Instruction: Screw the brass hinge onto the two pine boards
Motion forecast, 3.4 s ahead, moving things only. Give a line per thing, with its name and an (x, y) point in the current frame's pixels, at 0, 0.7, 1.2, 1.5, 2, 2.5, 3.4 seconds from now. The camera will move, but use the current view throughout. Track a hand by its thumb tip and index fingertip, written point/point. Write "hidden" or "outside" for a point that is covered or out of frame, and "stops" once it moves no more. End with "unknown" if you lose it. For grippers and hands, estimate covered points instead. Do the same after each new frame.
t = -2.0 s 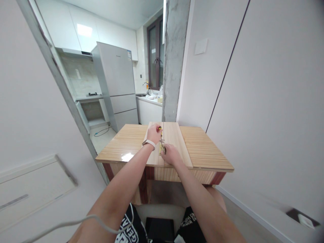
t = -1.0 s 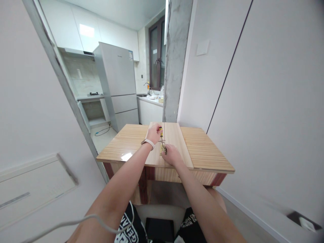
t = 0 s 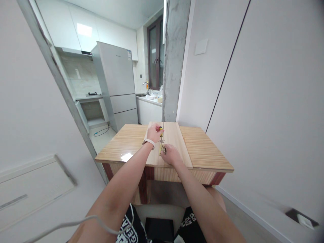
small dark screw: hidden hidden hidden hidden hidden (164, 139) (171, 143)
right hand: (162, 151)/(163, 149) (162, 151)/(163, 149) (162, 151)/(163, 150) (164, 145)/(165, 145) (164, 142)/(164, 142) (164, 143)/(164, 142) (173, 143)/(171, 143)

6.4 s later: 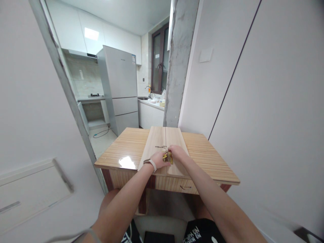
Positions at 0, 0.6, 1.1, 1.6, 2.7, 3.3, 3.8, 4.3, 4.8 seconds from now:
yellow and black screwdriver: (166, 157) (165, 156) (166, 156) (166, 147) (178, 141) (176, 142) (174, 141) stops
left hand: (170, 165)/(168, 160) (170, 165)/(167, 159) (170, 165)/(167, 159) (171, 158)/(167, 141) (173, 154)/(172, 152) (171, 153)/(171, 153) (172, 154)/(171, 151) (170, 163)/(165, 151) (170, 165)/(164, 152)
right hand: (171, 153)/(170, 154) (171, 154)/(170, 154) (171, 152)/(171, 153) (167, 144)/(167, 144) (180, 138)/(178, 137) (180, 138)/(177, 138) (178, 138)/(173, 138) (174, 133)/(172, 131) (171, 132)/(170, 132)

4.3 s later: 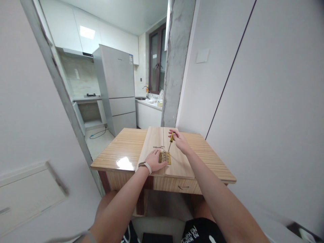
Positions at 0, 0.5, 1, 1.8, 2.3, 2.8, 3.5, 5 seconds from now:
right hand: (172, 133)/(170, 131) (168, 133)/(168, 132) (169, 134)/(168, 134) (169, 138)/(170, 139) (172, 141)/(168, 141) (168, 140)/(168, 140) (171, 141)/(170, 142) (171, 141)/(169, 141)

